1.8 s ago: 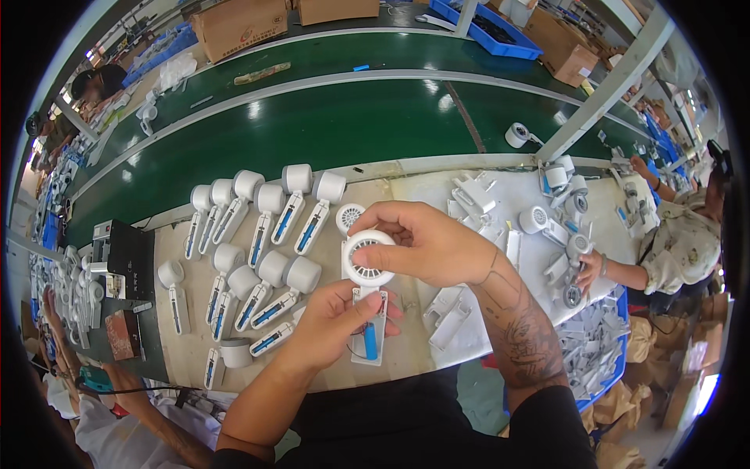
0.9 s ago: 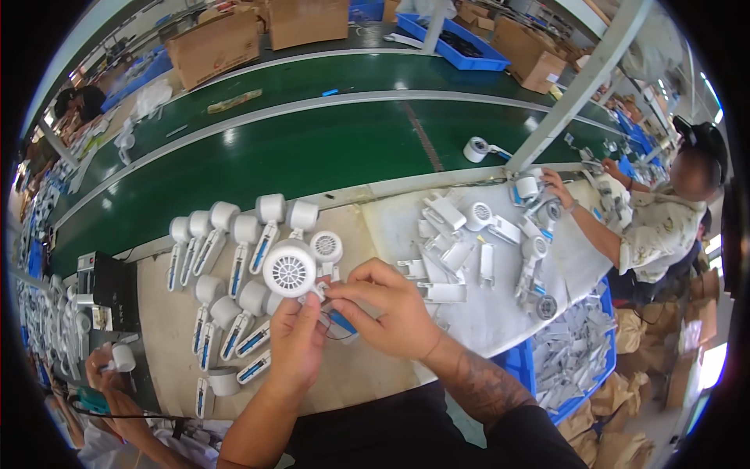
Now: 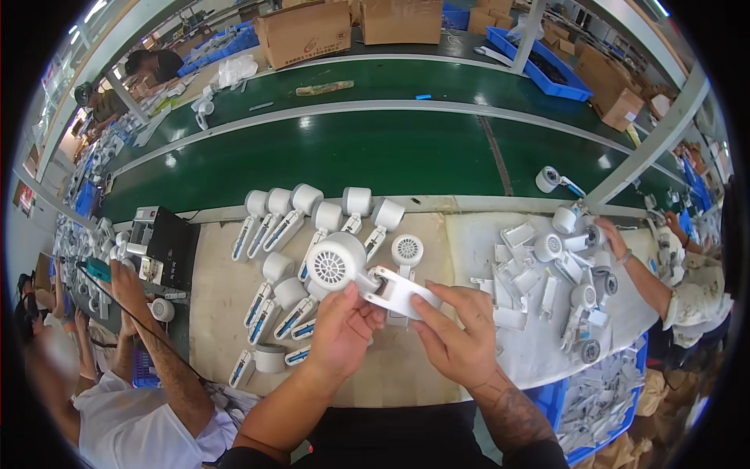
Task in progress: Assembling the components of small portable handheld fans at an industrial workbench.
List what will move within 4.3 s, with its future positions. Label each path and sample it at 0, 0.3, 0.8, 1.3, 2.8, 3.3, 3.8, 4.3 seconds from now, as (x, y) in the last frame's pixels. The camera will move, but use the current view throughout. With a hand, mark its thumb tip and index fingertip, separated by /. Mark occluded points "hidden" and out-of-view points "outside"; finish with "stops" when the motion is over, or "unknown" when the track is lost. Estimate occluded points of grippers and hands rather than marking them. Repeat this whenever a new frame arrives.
white handheld fan with blue battery: (352, 273) (354, 281) (339, 297) (341, 286) (347, 285) (321, 286) (336, 250) (226, 244)
white plastic handle cover: (404, 294) (425, 292) (379, 365) (369, 324) (382, 315) (357, 320) (364, 278) hidden
white handheld fan with blue battery: (554, 181) (554, 181) (554, 181) (554, 181) (554, 181) (554, 181) (554, 181) (475, 167)
left hand: (348, 282)/(377, 273) (363, 298)/(381, 286) (363, 316)/(366, 277) (362, 302)/(367, 275) (361, 314)/(364, 282) (330, 311)/(341, 275) (348, 267)/(347, 249) (240, 263)/(233, 253)
right hand: (428, 321)/(423, 297) (431, 325)/(437, 267) (388, 342)/(410, 342) (387, 325)/(394, 304) (383, 349)/(388, 335) (362, 331)/(383, 324) (377, 290)/(383, 301) (478, 180)/(467, 157)

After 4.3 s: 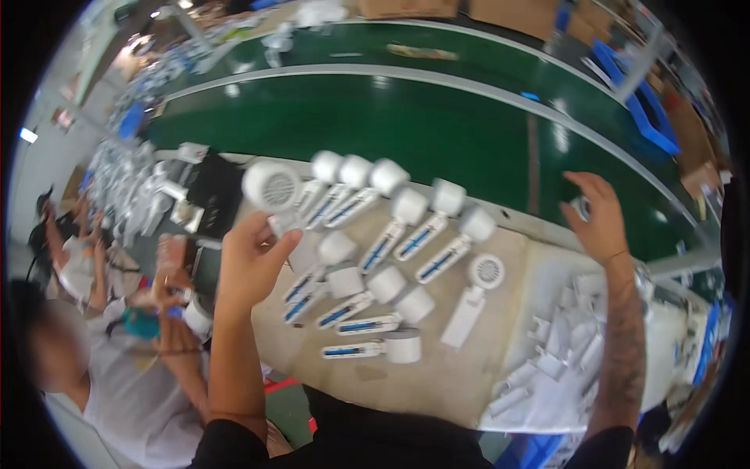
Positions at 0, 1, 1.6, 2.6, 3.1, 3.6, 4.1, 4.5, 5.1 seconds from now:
white handheld fan with blue battery: (281, 211) (268, 236) stops
white handheld fan with blue battery: (582, 209) (543, 357) (531, 373) (649, 370) (657, 377) stops
white handheld fan with blue battery: (635, 309) (635, 309) (635, 309) (635, 309) (635, 309) (668, 301) (569, 335) (487, 355) (494, 336)
left hand: (294, 238)/(288, 223) (317, 276)/(326, 256) (468, 376)/(480, 321) (430, 372)/(434, 349) (404, 376)/(405, 365) (405, 382)/(407, 369) (503, 327)/(533, 334) (456, 360)/(470, 325) (463, 370)/(483, 352)
right hand: (571, 215)/(570, 188) (569, 336)/(568, 269) (544, 364)/(551, 280) (638, 369)/(648, 361) (647, 320)/(660, 323) (661, 298)/(681, 288) (585, 359)/(601, 310) (522, 380)/(518, 337) (524, 361)/(562, 298)

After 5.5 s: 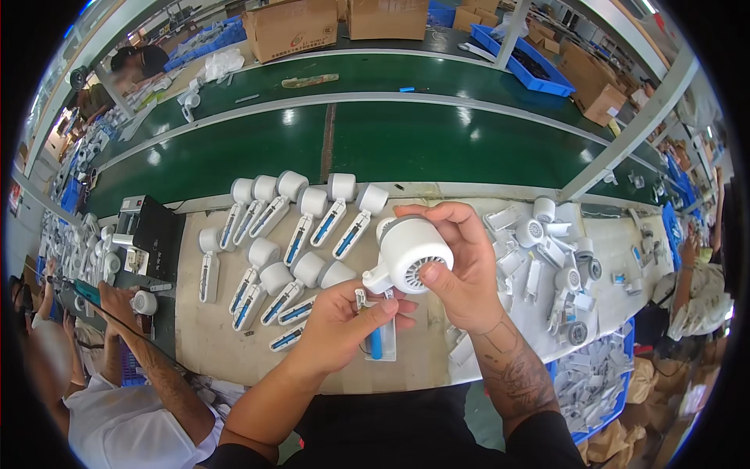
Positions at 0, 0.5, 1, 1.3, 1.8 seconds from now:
white handheld fan with blue battery: (400, 272) (393, 299) (295, 300) (299, 303) (340, 285)
white plastic handle cover: hidden hidden (498, 224) (500, 230) (450, 273)
left hand: (394, 303)/(402, 287) (407, 334)/(413, 318) (311, 314)/(305, 288) (316, 313)/(317, 296) (347, 295)/(359, 283)
right hand: (425, 269)/(430, 210) (399, 289)/(384, 226) (495, 219)/(492, 215) (496, 232)/(506, 229) (456, 278)/(463, 270)

